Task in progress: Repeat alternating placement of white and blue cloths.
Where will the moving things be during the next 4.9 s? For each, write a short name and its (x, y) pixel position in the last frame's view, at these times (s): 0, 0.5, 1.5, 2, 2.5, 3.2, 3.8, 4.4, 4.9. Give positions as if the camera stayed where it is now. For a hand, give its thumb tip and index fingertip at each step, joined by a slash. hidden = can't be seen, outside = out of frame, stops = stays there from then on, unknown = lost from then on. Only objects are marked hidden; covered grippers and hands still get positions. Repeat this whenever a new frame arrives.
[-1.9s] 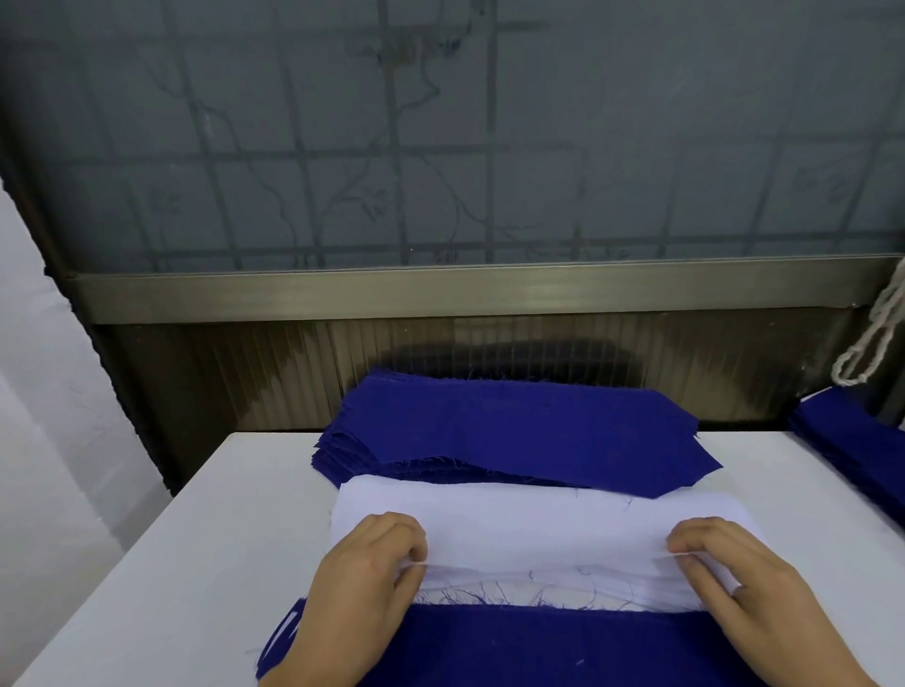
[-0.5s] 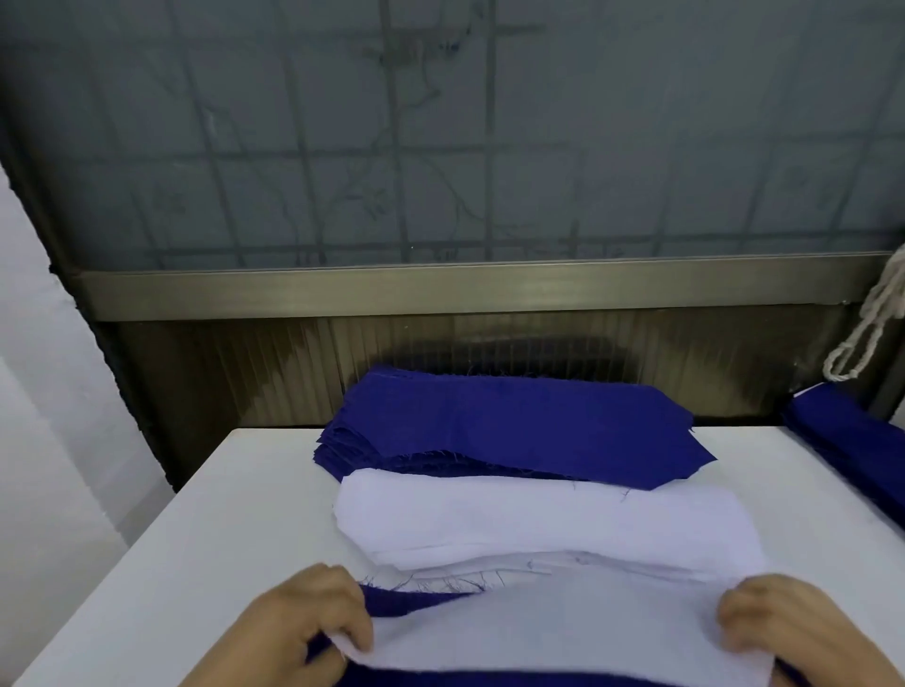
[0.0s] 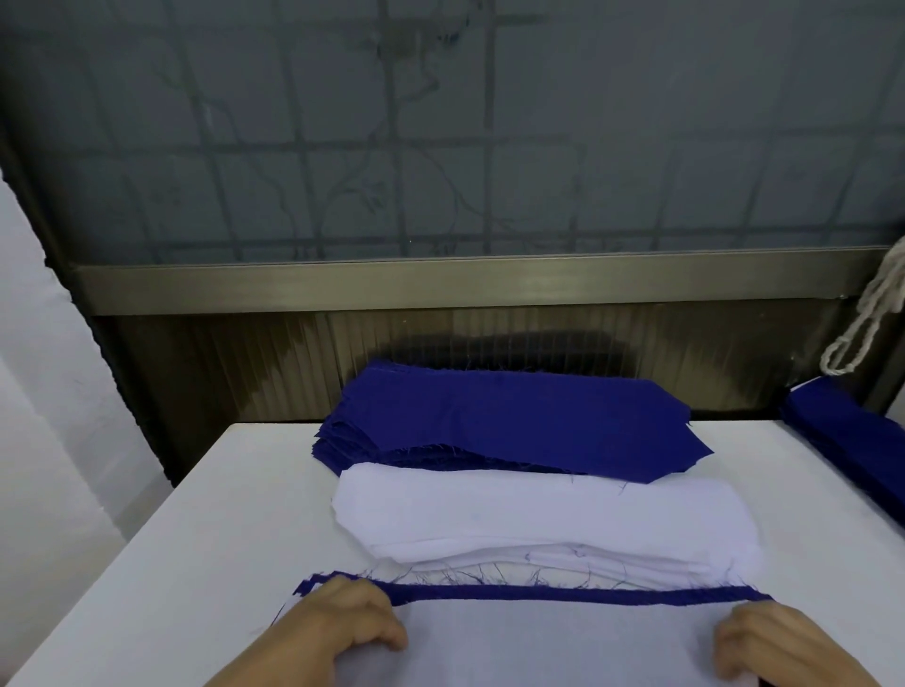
white cloth piece: (546, 510) (546, 510) (546, 512) (545, 509) (543, 505) (543, 615) (519, 618) (519, 616) (525, 585)

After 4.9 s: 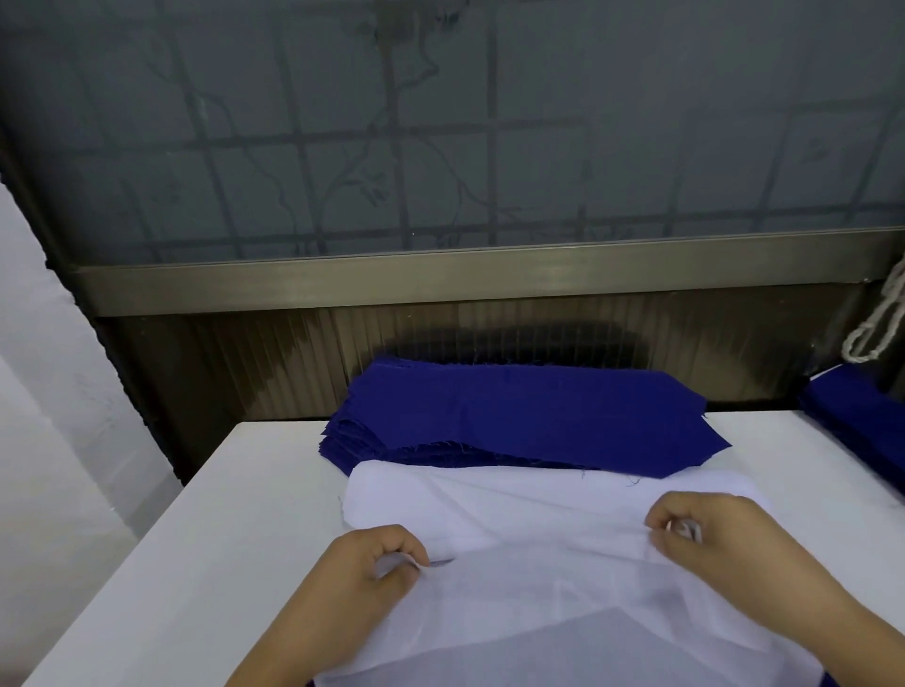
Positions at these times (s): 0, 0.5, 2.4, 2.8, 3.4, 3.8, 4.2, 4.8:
white cloth piece: (537, 584) (523, 522) hidden hidden (552, 629) stops
left hand: (414, 560)/(431, 566) (410, 535)/(425, 526) unknown
right hand: (654, 535)/(651, 546) (644, 484)/(641, 450) unknown

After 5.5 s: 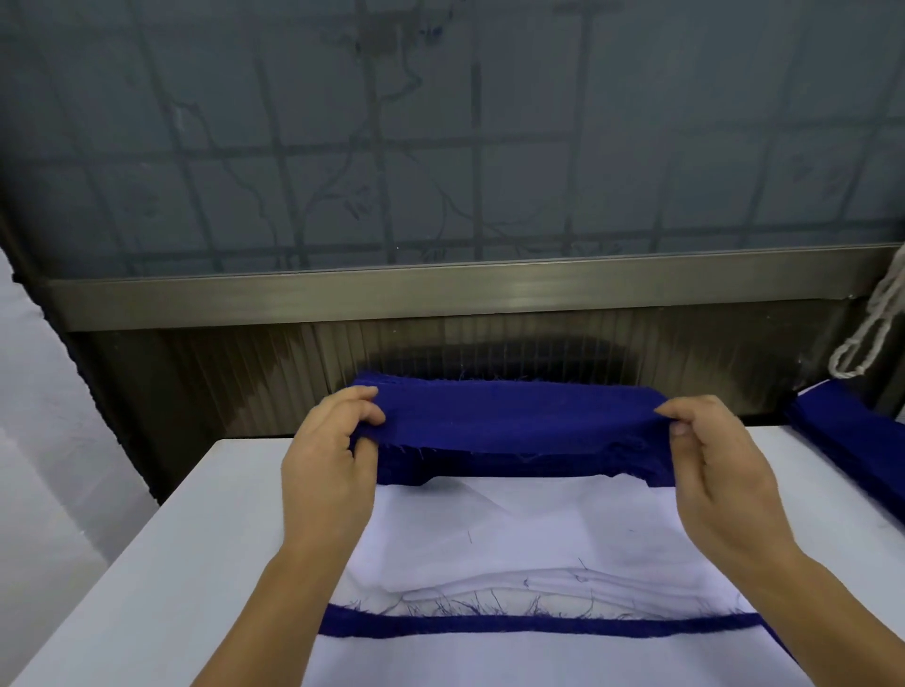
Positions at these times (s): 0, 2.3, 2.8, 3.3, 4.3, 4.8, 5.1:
blue cloth piece: (515, 419) hidden hidden (537, 666) stops

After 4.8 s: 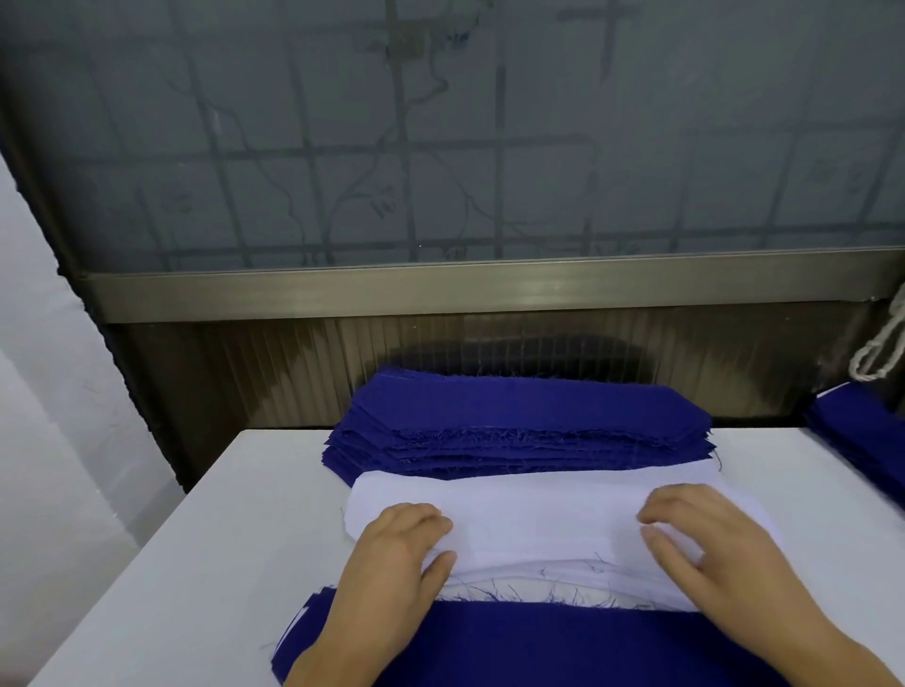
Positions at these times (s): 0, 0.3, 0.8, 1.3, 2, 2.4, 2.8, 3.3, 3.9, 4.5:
white cloth piece: (552, 517) (552, 517) (552, 518) (552, 515) (552, 519) (551, 518) (551, 588) (561, 631) (564, 665) (568, 675)
left hand: (458, 548)/(461, 509) (450, 579)/(457, 545) (410, 571)/(436, 557) (394, 553)/(419, 541) (406, 543)/(425, 533) (395, 547)/(417, 550) (382, 549)/(414, 544) (385, 565)/(408, 567) outside (420, 664)/(412, 676)
right hand: (650, 520)/(640, 522) (648, 583)/(627, 539) (666, 570)/(652, 563) (672, 564)/(664, 559) (671, 579)/(677, 575) (691, 567)/(677, 565) (693, 578)/(671, 566) (697, 600)/(703, 597) outside (742, 672)/outside

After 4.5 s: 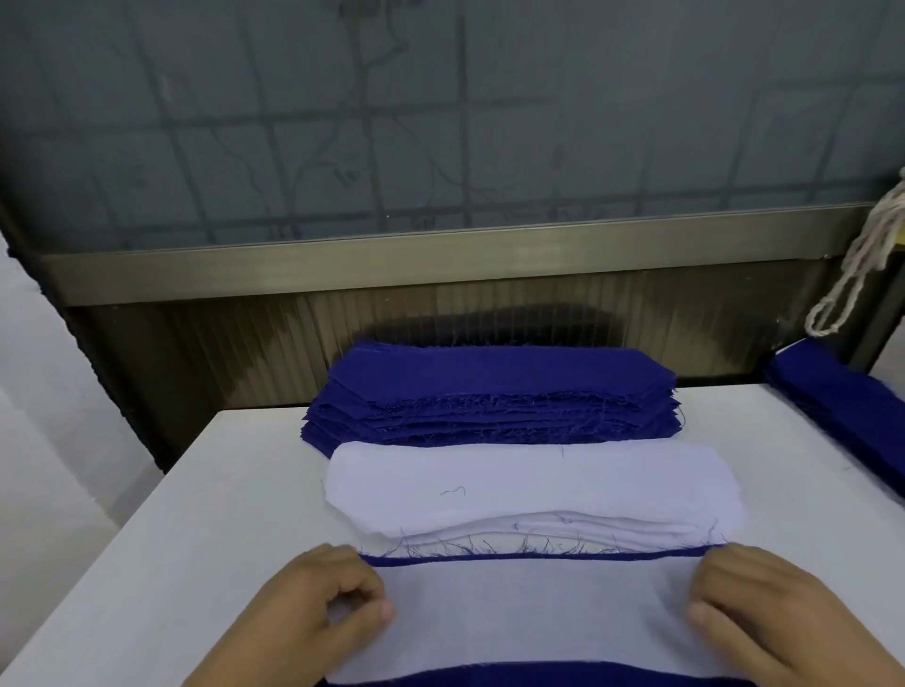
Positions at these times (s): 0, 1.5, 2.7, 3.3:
left hand: (397, 612)/(388, 622) (437, 538)/(437, 513) (435, 526)/(441, 505) (376, 506)/(388, 475)
right hand: (691, 597)/(718, 624) (628, 509)/(618, 502) (633, 508)/(619, 503) (650, 504)/(630, 482)

